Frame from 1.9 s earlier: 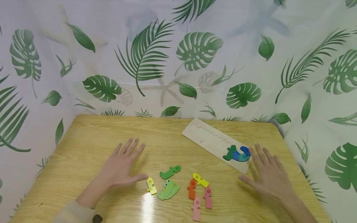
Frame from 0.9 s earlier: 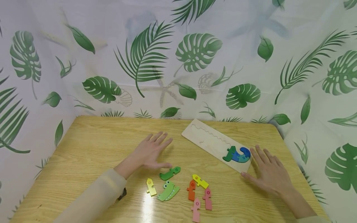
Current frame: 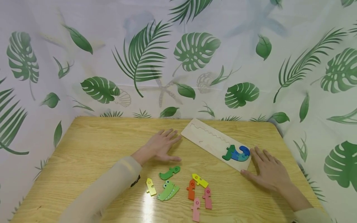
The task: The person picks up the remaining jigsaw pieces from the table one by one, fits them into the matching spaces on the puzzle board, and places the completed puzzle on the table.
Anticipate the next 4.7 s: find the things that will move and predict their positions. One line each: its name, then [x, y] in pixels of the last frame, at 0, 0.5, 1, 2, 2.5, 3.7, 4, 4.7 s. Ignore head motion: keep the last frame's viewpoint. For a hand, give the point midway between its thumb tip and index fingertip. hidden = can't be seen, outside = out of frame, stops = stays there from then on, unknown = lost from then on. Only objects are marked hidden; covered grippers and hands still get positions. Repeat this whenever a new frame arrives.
wooden puzzle board: [216, 145] [216, 145] [216, 144] [209, 143] [206, 143] [198, 143] [195, 143] [192, 144]

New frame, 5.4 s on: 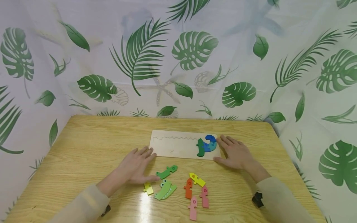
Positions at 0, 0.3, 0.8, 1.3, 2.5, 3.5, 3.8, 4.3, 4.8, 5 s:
left hand: [165, 161] [165, 162] [166, 162] [169, 168] [171, 182] [169, 183] [169, 184] [169, 185] [170, 186] [173, 187]

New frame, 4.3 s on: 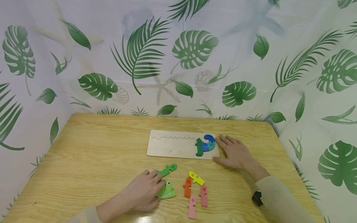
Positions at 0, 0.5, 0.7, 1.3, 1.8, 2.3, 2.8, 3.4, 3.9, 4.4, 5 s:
light green crocodile head piece: [166, 191] [167, 193] [167, 193] [167, 193] [168, 194] [168, 195] [168, 188] [163, 176] [161, 165] [159, 157] [158, 149]
left hand: [169, 184] [170, 185] [172, 186] [174, 188] [175, 189] [175, 188] [175, 181] [171, 170] [169, 160] [168, 153] [167, 146]

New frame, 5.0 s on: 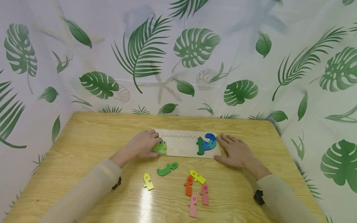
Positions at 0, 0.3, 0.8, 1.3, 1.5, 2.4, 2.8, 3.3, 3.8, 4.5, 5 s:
light green crocodile head piece: [160, 148] [160, 147] [162, 145] [162, 144] stops
left hand: [168, 145] [169, 144] [171, 142] [171, 141] [171, 141] [172, 139] [172, 138] [171, 138] [171, 138] [170, 138] [169, 142]

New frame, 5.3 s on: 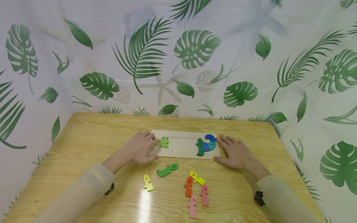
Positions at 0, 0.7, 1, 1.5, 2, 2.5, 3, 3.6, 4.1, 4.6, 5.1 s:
pale yellow puzzle piece: [148, 183] [148, 183] [148, 183] [148, 183] [148, 183] [148, 183] [148, 183] [147, 183] [148, 182] [148, 181] [150, 176]
left hand: [167, 146] [160, 154] [158, 159] [158, 169] [157, 176] [157, 178] [156, 179] [155, 178] [156, 177] [156, 176] [158, 170]

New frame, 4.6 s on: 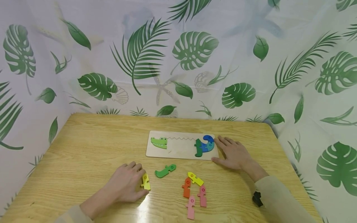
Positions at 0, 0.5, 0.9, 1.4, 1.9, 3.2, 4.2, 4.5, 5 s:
pale yellow puzzle piece: [146, 181] [148, 176] [149, 172] [152, 166] [153, 161] [161, 149] [165, 144] stops
left hand: [154, 177] [157, 171] [158, 167] [160, 161] [161, 157] [169, 145] [173, 142] [174, 141] [176, 141]

